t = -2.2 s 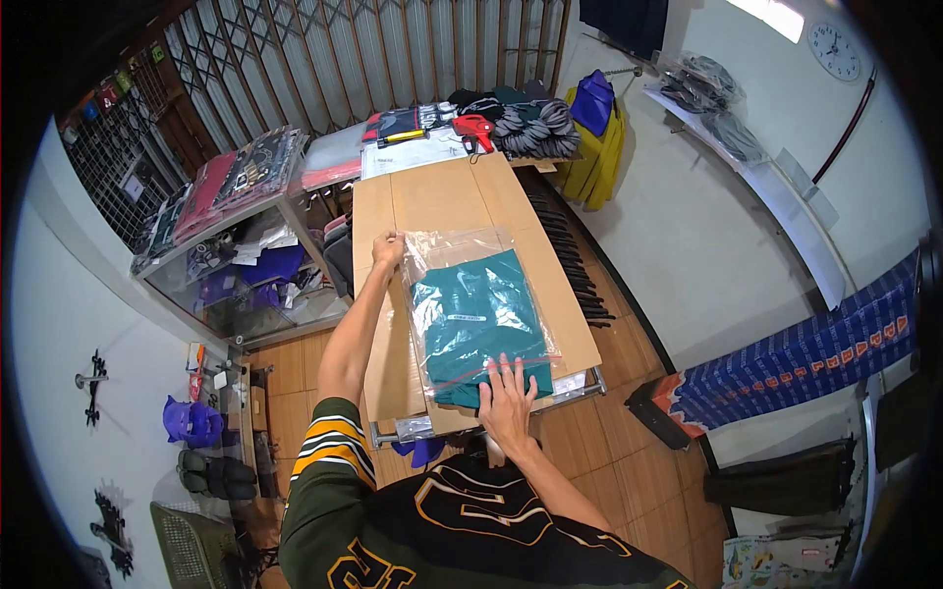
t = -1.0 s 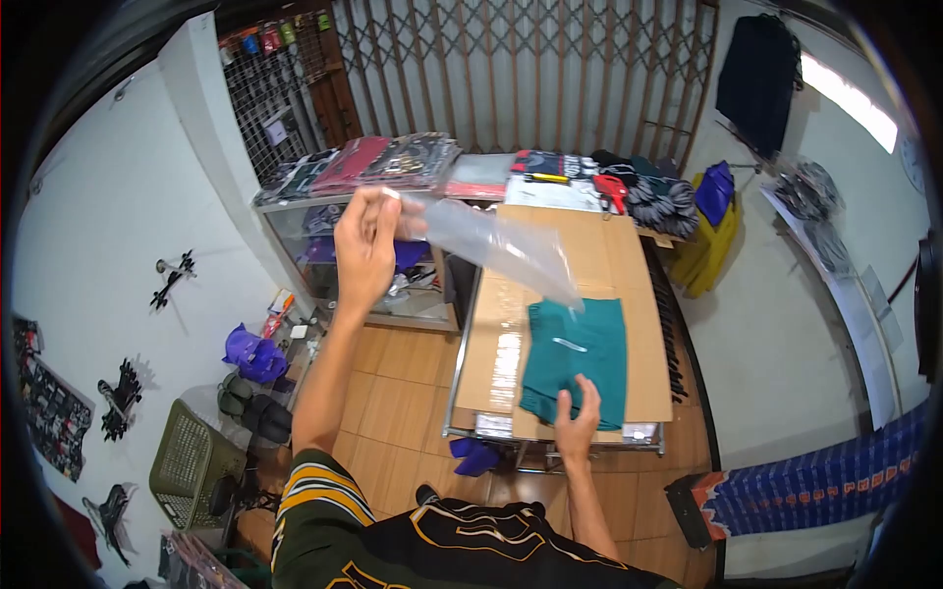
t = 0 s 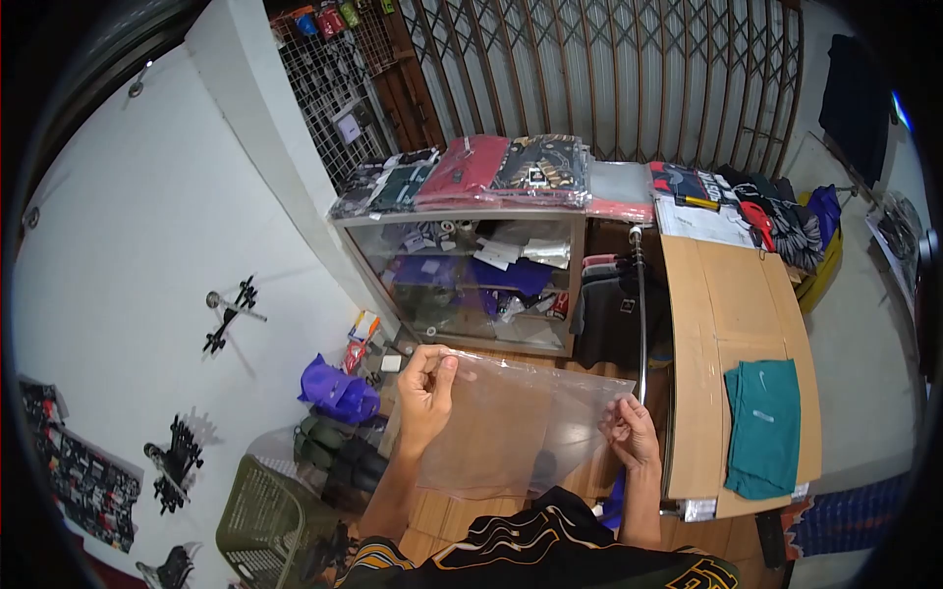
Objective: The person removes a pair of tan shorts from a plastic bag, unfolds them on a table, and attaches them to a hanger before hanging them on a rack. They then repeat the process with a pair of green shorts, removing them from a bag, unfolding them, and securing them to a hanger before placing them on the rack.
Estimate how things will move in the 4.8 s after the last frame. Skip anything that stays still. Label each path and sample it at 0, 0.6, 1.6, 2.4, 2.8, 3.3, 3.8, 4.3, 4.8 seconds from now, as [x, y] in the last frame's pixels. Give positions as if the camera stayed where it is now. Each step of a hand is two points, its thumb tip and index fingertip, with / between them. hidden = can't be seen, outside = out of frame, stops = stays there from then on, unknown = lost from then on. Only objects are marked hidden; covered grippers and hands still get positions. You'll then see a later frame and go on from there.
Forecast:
clear plastic bag: [513, 418] [544, 288] [648, 191] [612, 184] [618, 177] [616, 187] stops
left hand: [451, 357]/[454, 357] [484, 216]/[487, 219] [611, 130]/[613, 135] [589, 138]/[586, 140] [617, 165]/[619, 163] [622, 186]/[625, 181] [569, 270]/[577, 270] [609, 370]/[630, 361] [712, 495]/[738, 472]
right hand: [623, 402]/[618, 399] [620, 256]/[619, 255] [692, 155]/[692, 158] [620, 185]/[626, 180] [623, 184]/[634, 178] [627, 193]/[644, 191] [596, 330]/[605, 335] [618, 425]/[629, 433] outside

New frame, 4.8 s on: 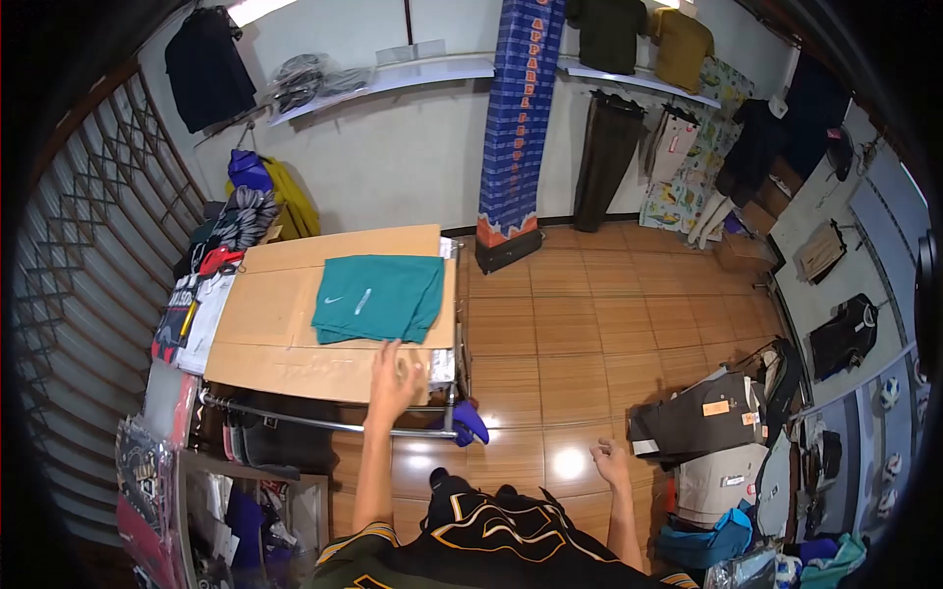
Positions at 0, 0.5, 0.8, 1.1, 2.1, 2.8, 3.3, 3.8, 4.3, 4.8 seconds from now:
green shorts: [379, 299] [379, 299] [379, 299] [379, 299] [373, 310] [346, 311] [345, 310] [340, 299] [371, 300] [376, 302]
left hand: [417, 366]/[397, 340] [427, 322]/[403, 321] [425, 310]/[403, 315] [424, 311]/[403, 313] [433, 270]/[407, 287] [344, 314]/[324, 324] [312, 315]/[286, 332] [336, 276]/[328, 280] [432, 295]/[425, 296] [413, 277]/[387, 287]
right hand: [592, 448]/[600, 440] [561, 384]/[565, 375] [560, 323]/[563, 319] [524, 272]/[524, 269] [364, 261]/[349, 260] [382, 278]/[368, 264] [384, 284]/[368, 267] [377, 277]/[364, 262] [429, 242]/[424, 243] [414, 264]/[394, 250]

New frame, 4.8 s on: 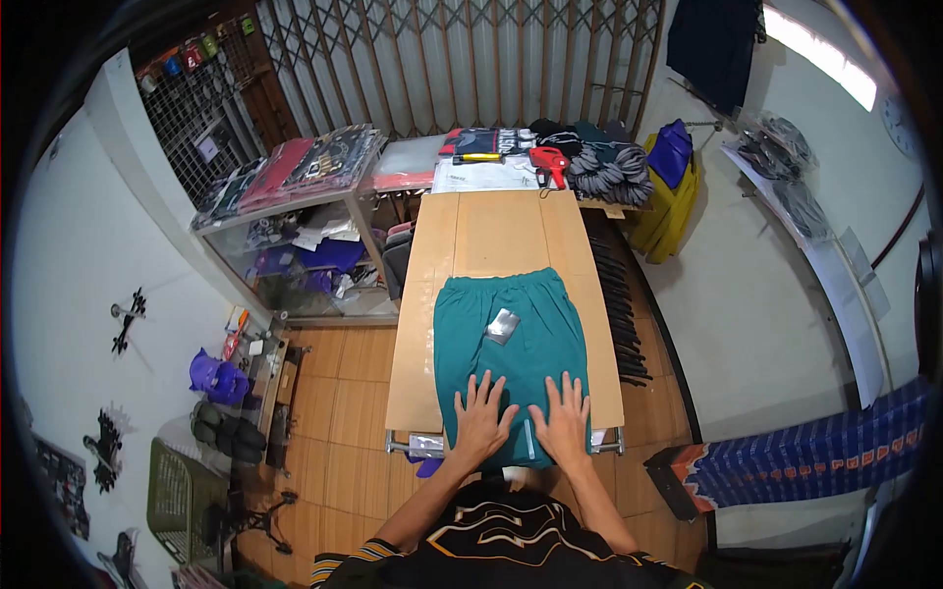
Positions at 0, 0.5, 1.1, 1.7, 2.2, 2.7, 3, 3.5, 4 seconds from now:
left hand: [516, 410]/[499, 380] [512, 417]/[493, 385] [324, 532]/[317, 519] [240, 535]/[237, 530] [179, 515]/[178, 515] [122, 509]/[122, 507] [102, 497]/[98, 501] [96, 488]/[97, 487] [93, 484]/[94, 482]
right hand: [536, 409]/[553, 380] [528, 415]/[547, 385] [324, 496]/[320, 484] [260, 500]/[257, 492] [173, 467]/[174, 464] [129, 451]/[131, 449] [117, 437]/[121, 430] stops

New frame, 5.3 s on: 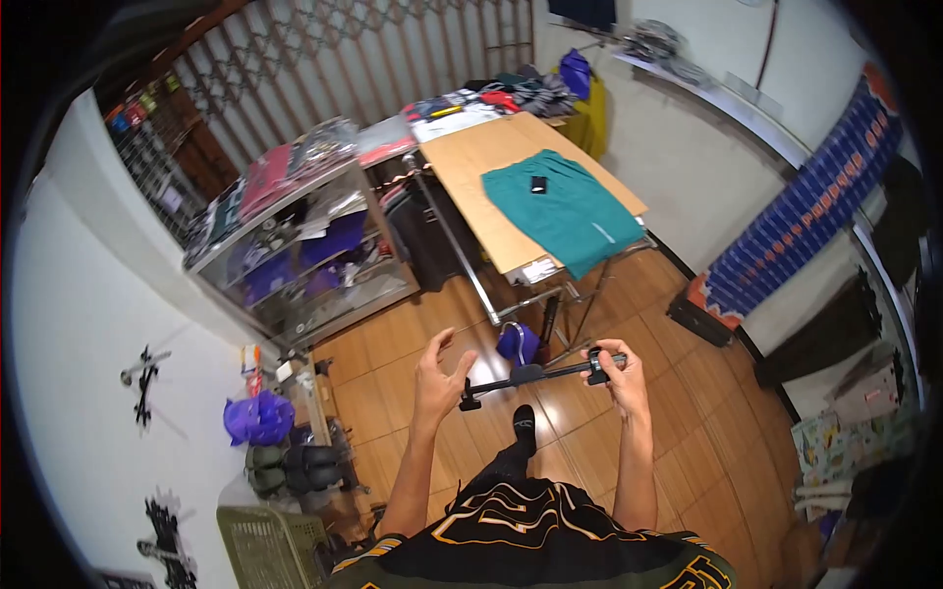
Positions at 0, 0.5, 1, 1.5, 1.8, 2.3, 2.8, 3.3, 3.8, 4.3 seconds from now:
black clip hanger: [530, 375] [600, 283] [603, 224] [588, 196] [567, 179] [531, 162] [518, 153] stops
left hand: [475, 352]/[453, 331] [587, 249]/[576, 245] [546, 214]/[532, 213] [539, 210]/[539, 215] [520, 196]/[518, 200] [490, 175]/[485, 179] [498, 169]/[474, 171] [500, 171]/[473, 167] [498, 174]/[482, 179] [493, 178]/[484, 176]
right hand: [602, 351]/[597, 344] [653, 269]/[648, 266] [658, 206]/[651, 209] [630, 169]/[625, 174] [609, 155]/[606, 159] [573, 147]/[576, 148] [549, 137]/[555, 129] [493, 164]/[486, 158] [487, 156]/[483, 155] [484, 147]/[484, 151]

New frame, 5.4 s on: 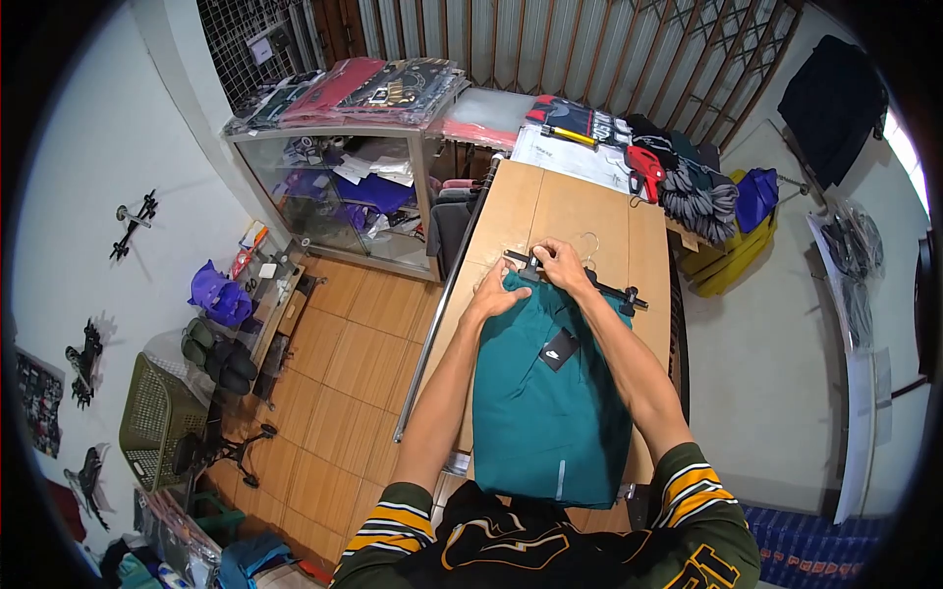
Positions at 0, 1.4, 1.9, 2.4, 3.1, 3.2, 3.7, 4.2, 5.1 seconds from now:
left hand: [528, 291]/[512, 271] [523, 286]/[505, 269] [525, 294]/[505, 268] [524, 289]/[507, 265] [592, 278]/[588, 261] [628, 294]/[624, 276] [645, 273]/[624, 270] [654, 235]/[626, 261] [648, 263]/[632, 267]
right hand: [536, 248]/[534, 251] [528, 252]/[528, 253] [530, 254]/[531, 256] [530, 259]/[527, 255] [642, 322]/[654, 313] [640, 322]/[651, 313] [624, 305]/[635, 304] [617, 301]/[631, 298] [634, 302]/[635, 296]

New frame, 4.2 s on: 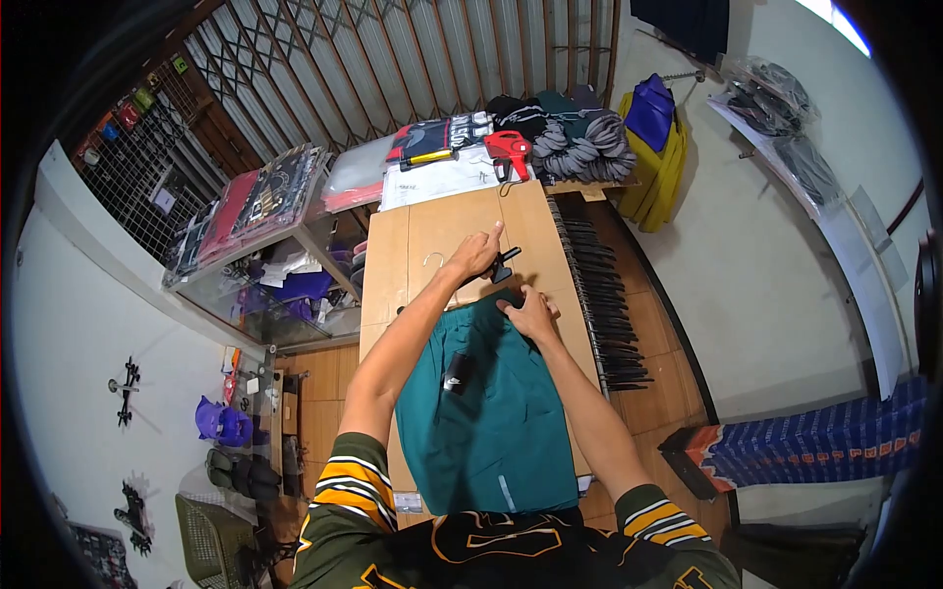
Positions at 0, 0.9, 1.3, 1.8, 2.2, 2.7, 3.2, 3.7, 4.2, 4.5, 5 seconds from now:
green shorts: [485, 405] [487, 408] [491, 412] [537, 446] [679, 533] outside hidden hidden hidden hidden hidden
black clip hanger: [454, 284] [440, 308] [445, 314] [572, 361] [725, 510] outside hidden hidden hidden hidden hidden
left hand: [500, 224]/[489, 262] [505, 255]/[497, 265] [512, 258]/[498, 277] [517, 371]/[494, 351] [672, 502]/[672, 491] outside unknown
right hand: [499, 303]/[520, 291] [518, 295]/[519, 288] [519, 297]/[521, 290] [634, 393]/[641, 379] [737, 550]/[743, 538] unknown

